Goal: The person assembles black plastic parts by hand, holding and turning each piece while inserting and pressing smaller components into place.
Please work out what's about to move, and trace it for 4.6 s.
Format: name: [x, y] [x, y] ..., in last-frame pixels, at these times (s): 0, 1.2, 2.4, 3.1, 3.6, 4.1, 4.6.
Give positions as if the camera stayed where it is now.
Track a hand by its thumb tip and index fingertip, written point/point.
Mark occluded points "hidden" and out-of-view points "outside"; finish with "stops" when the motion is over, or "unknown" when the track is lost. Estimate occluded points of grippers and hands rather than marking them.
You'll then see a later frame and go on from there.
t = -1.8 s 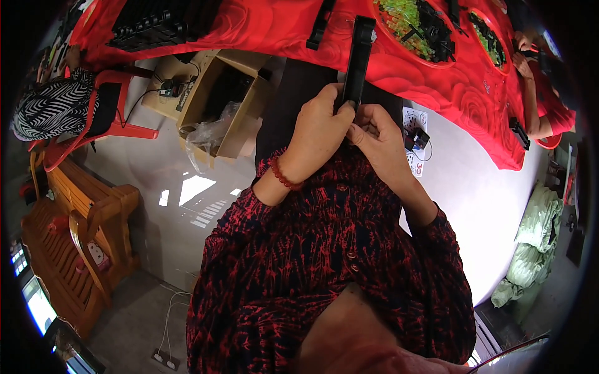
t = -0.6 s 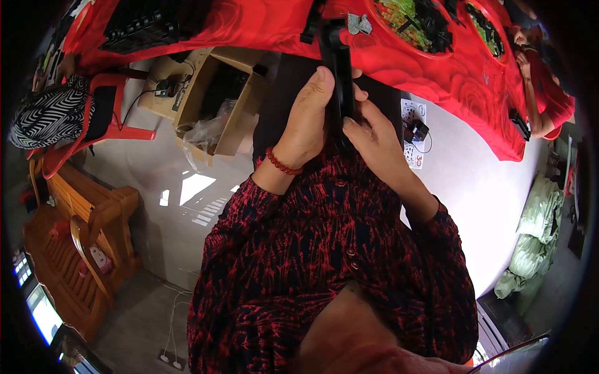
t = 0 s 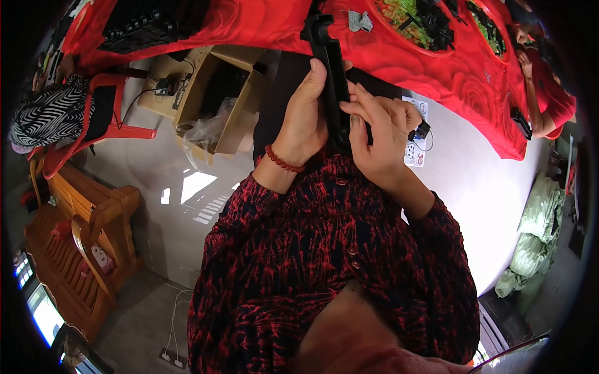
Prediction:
long black plastic bracket: [334, 82] [334, 88] [295, 70] [303, 71] [324, 79] [318, 80] [342, 95]
left hand: [309, 60]/[345, 65] [311, 64]/[346, 71] [262, 54]/[295, 51] [275, 55]/[305, 52] [302, 61]/[329, 61] [297, 58]/[325, 63] [331, 73]/[360, 84]
right hand: [356, 117]/[355, 89] [352, 115]/[349, 92] [310, 107]/[299, 82] [310, 109]/[302, 88] [330, 120]/[321, 94] [333, 113]/[314, 92] [385, 80]/[376, 50]

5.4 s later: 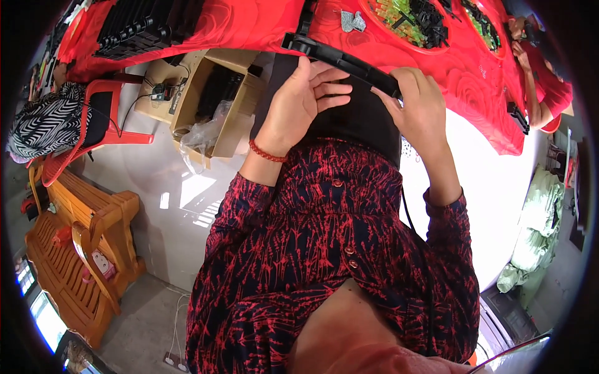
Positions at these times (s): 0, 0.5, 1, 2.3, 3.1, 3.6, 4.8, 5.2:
long black plastic bracket: [348, 65] [335, 66] [323, 79] [322, 91] [332, 89] [322, 100] [329, 106] [331, 108]
left hand: [301, 58]/[335, 66] [315, 67]/[329, 69] [308, 72]/[318, 72] [309, 80]/[305, 76] [311, 66]/[335, 69] [313, 72]/[334, 78] [324, 78]/[341, 87] [327, 79]/[340, 87]
right hand: [379, 94]/[394, 76] [367, 98]/[382, 84] [355, 116]/[361, 83] [339, 128]/[352, 101] [329, 131]/[341, 102] [334, 121]/[337, 70] [336, 123]/[343, 78] [339, 125]/[345, 81]

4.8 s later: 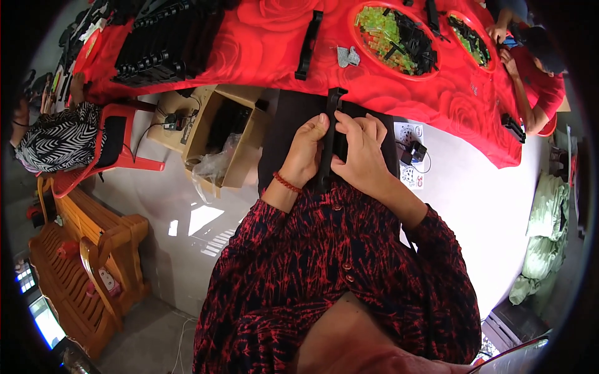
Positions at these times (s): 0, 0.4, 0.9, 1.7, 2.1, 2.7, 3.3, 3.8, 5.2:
long black plastic bracket: [328, 138] [330, 140] [334, 136] [332, 140] [331, 108] [312, 122] [319, 132] [336, 139] [337, 141]
left hand: [323, 113]/[339, 120] [326, 114]/[339, 120] [328, 113]/[342, 117] [323, 117]/[345, 127] [277, 98]/[325, 94] [287, 97]/[325, 113] [307, 102]/[338, 106] [326, 110]/[353, 120] [329, 113]/[352, 124]
right hand: [336, 154]/[340, 112] [339, 156]/[341, 116] [341, 155]/[345, 108] [379, 128]/[370, 99] [374, 135]/[378, 118] [342, 142]/[337, 111] [330, 149]/[318, 101] [345, 152]/[343, 99] [344, 154]/[349, 101]

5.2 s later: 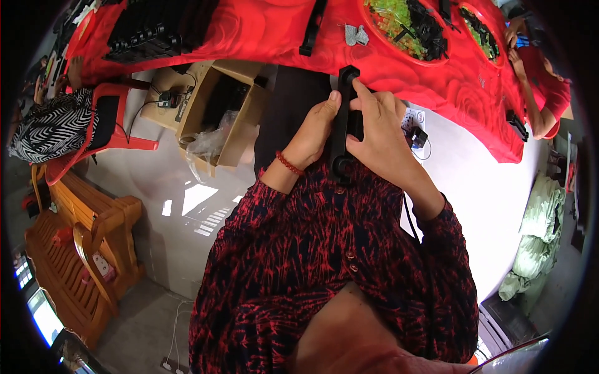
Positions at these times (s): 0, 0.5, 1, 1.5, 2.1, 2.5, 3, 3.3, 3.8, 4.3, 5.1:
long black plastic bracket: [342, 122] [332, 129] [348, 67] [335, 80] [337, 87] [342, 92] [349, 103] [350, 93] [343, 81] [347, 84] [353, 89]
left hand: [334, 92]/[357, 104] [338, 96]/[343, 132] [307, 77]/[343, 83] [314, 76]/[344, 75] [317, 81]/[352, 80] [330, 89]/[353, 87] [337, 98]/[356, 109] [337, 89]/[357, 97] [325, 69]/[360, 84] [335, 81]/[355, 83] [344, 92]/[358, 101]
right hand: [349, 135]/[357, 80] [380, 119]/[375, 70] [372, 123]/[387, 109] [349, 139]/[368, 131] [366, 113]/[391, 65] [354, 114]/[363, 52] [375, 104]/[400, 55] [358, 116]/[374, 55] [398, 84]/[406, 49] [362, 104]/[364, 44] [359, 112]/[368, 53]

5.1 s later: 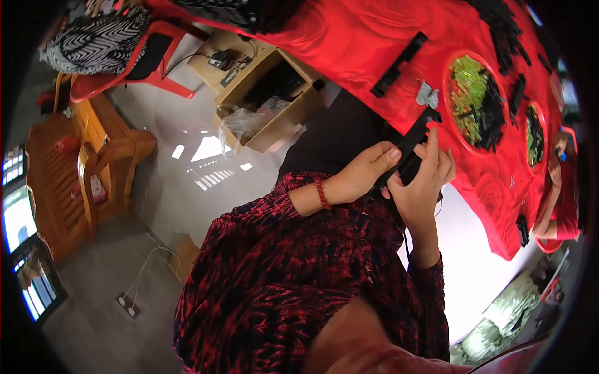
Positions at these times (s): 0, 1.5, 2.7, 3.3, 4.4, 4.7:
long black plastic bracket: [404, 150] [359, 139] [361, 117] [375, 121] [377, 127] [378, 129]
left hand: [396, 149]/[402, 159] [351, 137]/[358, 151] [348, 111]/[364, 121] [365, 116]/[378, 127] stops
right hand: [399, 170]/[435, 128] [360, 160]/[368, 109] [361, 145]/[384, 85] [379, 142]/[404, 92] [387, 145]/[396, 106] [381, 149]/[401, 97]

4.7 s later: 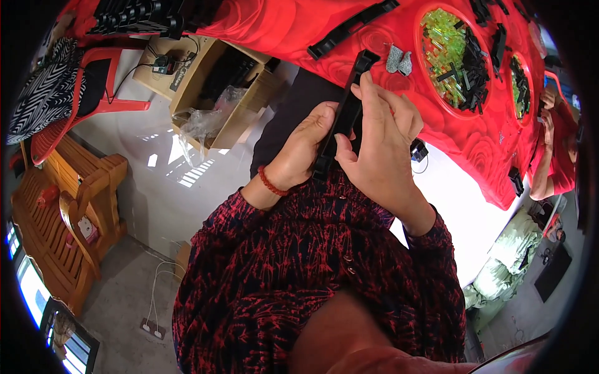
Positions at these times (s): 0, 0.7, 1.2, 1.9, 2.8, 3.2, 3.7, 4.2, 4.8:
long black plastic bracket: [344, 114] [342, 113] [346, 113] [349, 115] [346, 122] [336, 123] [331, 119] [320, 118] [336, 128]
left hand: [325, 103]/[347, 110] [331, 107]/[350, 109] [333, 111]/[345, 108] [341, 119]/[347, 115] [336, 122]/[347, 122] [322, 115]/[335, 123] [253, 80]/[319, 90] [285, 90]/[318, 91] [324, 100]/[339, 102]
right hand: [352, 136]/[367, 76] [352, 135]/[365, 75] [351, 136]/[364, 77] [348, 136]/[380, 79] [346, 143]/[372, 87] [364, 143]/[365, 90] [381, 140]/[385, 120] [354, 154]/[362, 127] [350, 146]/[339, 101]

